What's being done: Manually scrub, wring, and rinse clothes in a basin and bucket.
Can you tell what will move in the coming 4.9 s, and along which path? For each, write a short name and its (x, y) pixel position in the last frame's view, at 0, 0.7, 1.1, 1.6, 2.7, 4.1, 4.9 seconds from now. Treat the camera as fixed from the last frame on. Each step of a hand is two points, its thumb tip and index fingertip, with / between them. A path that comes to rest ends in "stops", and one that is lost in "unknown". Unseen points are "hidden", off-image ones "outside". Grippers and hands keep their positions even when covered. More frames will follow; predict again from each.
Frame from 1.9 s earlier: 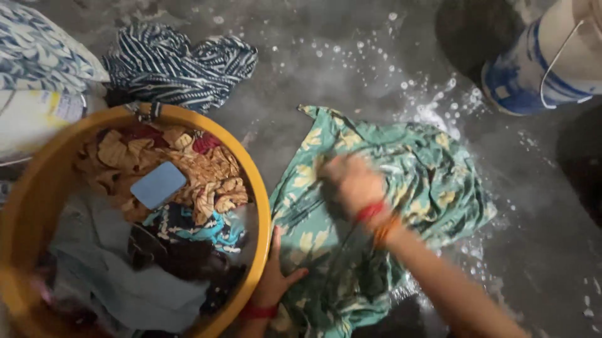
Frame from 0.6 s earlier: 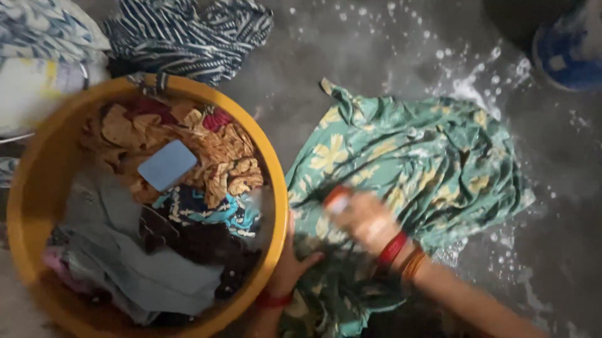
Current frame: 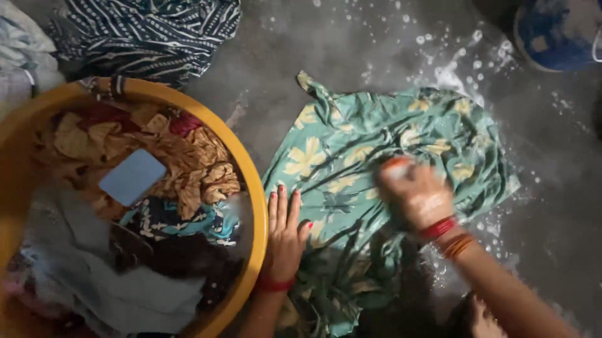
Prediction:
green floral garment: (376, 192) (376, 202) (380, 205) (370, 211) (363, 230) (368, 220) (347, 188)
orange scrub brush: (397, 172) (463, 120) (392, 134) (374, 131) (386, 148) (503, 154) (563, 235)
left hand: (307, 222)/(296, 192) (291, 233)/(285, 232) (293, 231)/(286, 228) (295, 198)/(285, 198) (283, 218)/(266, 213) (286, 253)/(266, 225) (369, 156)/(353, 134)
right hand: (385, 189)/(385, 174) (427, 139)/(431, 114) (387, 161)/(373, 144) (373, 164)/(364, 133) (379, 166)/(371, 144) (489, 149)/(501, 137) (385, 142)/(392, 125)

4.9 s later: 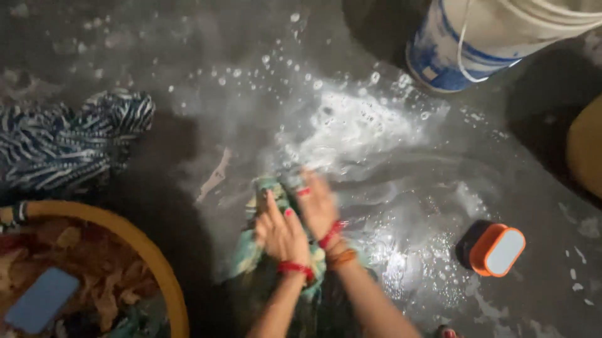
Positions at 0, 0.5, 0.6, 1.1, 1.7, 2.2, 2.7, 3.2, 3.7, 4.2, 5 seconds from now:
green floral garment: (273, 249) (291, 271) (293, 276) (296, 284) (306, 257) (305, 284) (297, 271) (308, 268) (320, 242) (324, 247) (312, 282)
left hand: (291, 207)/(268, 189) (276, 231)/(272, 224) (274, 245)/(264, 242) (293, 241)/(291, 240) (287, 225)/(277, 223) (284, 240)/(278, 237) (302, 252)/(291, 234) (286, 247)/(276, 234) (341, 304)/(329, 292) (299, 204)/(309, 210) (279, 227)/(284, 223)
right hand: (302, 190)/(306, 170) (282, 214)/(286, 220) (302, 249)/(312, 249) (309, 251)/(312, 244) (301, 232)/(303, 219) (312, 269)/(314, 255) (318, 242)/(316, 226) (333, 214)/(332, 217) (372, 171)/(381, 152) (333, 197)/(333, 216) (306, 234)/(300, 233)

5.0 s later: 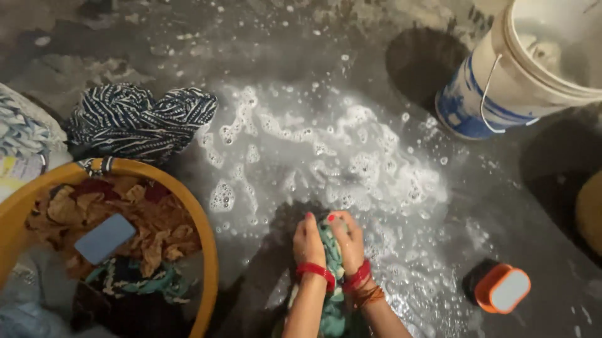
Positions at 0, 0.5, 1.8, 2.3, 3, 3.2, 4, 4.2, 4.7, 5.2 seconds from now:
green floral garment: (331, 268) (327, 257) (337, 272) (329, 266) (325, 260) (330, 262) (337, 274) (342, 262) (338, 261) (348, 266)
left hand: (308, 213)/(311, 214) (311, 226)/(311, 231) (320, 209)/(318, 217) (311, 232)/(305, 233) (310, 232)/(310, 234) (299, 235)/(292, 232) (339, 253)/(330, 255) (301, 228)/(280, 217) (328, 248)/(323, 248) (340, 218)/(336, 219)
right hand: (335, 220)/(328, 219) (328, 240)/(329, 241) (340, 215)/(337, 213) (335, 233)/(339, 228) (335, 241)/(336, 234) (359, 243)/(361, 231) (346, 240)/(348, 244) (398, 222)/(396, 209) (339, 243)/(340, 241) (350, 219)/(347, 218)

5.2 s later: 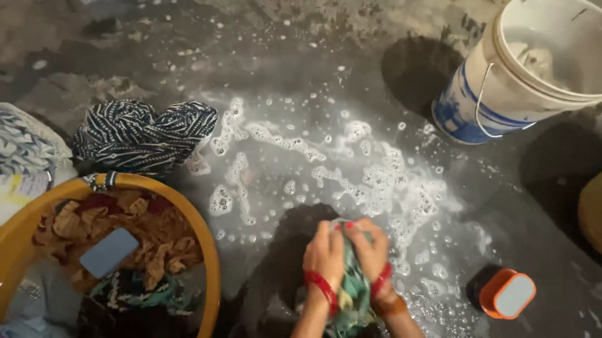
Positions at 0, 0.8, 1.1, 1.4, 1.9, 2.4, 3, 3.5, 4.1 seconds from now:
green floral garment: (348, 277) (331, 286) (321, 263) (325, 273) (333, 281) (341, 289) (327, 271) (333, 282) (334, 286)
left hand: (338, 229)/(334, 231) (335, 229)/(328, 230) (328, 259)/(321, 263) (272, 251)/(255, 239) (329, 264)/(324, 262) (312, 250)/(318, 255) (270, 253)/(259, 247) (325, 258)/(322, 271) (211, 218)/(222, 240)
right hand: (348, 230)/(345, 229) (348, 239)/(346, 240) (338, 258)/(344, 263) (366, 239)/(359, 239) (341, 252)/(340, 251) (340, 256)/(336, 247) (372, 256)/(373, 245) (335, 262)/(339, 266) (447, 242)/(444, 243)

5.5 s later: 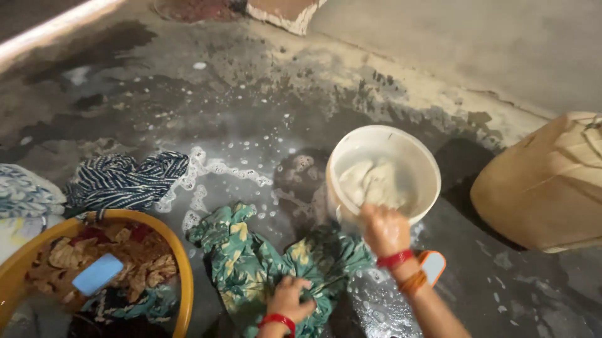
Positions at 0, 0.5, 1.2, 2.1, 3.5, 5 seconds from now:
green floral garment: (273, 268) (241, 302) stops
white and blue bucket: (381, 183) (335, 256) stops
off-white cloth: (373, 184) (325, 245) (329, 263) (323, 247) (348, 250) (324, 242)
left hand: (309, 310)/(307, 285) (327, 267)/(334, 255) (351, 228)/(365, 216) (316, 261)/(311, 254) (355, 267)/(340, 239) (319, 278)/(310, 253)
right hand: (374, 219)/(370, 214) (326, 327)/(317, 305) (342, 276)/(334, 256) (334, 265)/(331, 261) (380, 228)/(374, 223) (334, 252)/(336, 243)

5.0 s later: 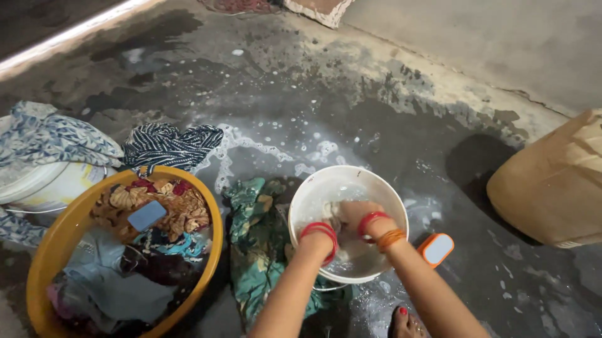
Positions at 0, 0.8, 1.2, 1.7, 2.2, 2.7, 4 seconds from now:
off-white cloth: (339, 218) (338, 217) (348, 213) (364, 207) (344, 201) hidden (358, 204)
left hand: (331, 246)/(325, 226) (337, 232)/(330, 200) (330, 230)/(327, 222) (345, 217)/(341, 203) (330, 216)/(324, 198) (332, 216)/(329, 216) (362, 215)/(349, 192)
right hand: (346, 224)/(349, 217) (343, 217)/(333, 206) (346, 227)/(341, 219) (372, 190)/(362, 179) (357, 199)/(353, 180) (346, 214)/(347, 212) (374, 172)/(369, 156)

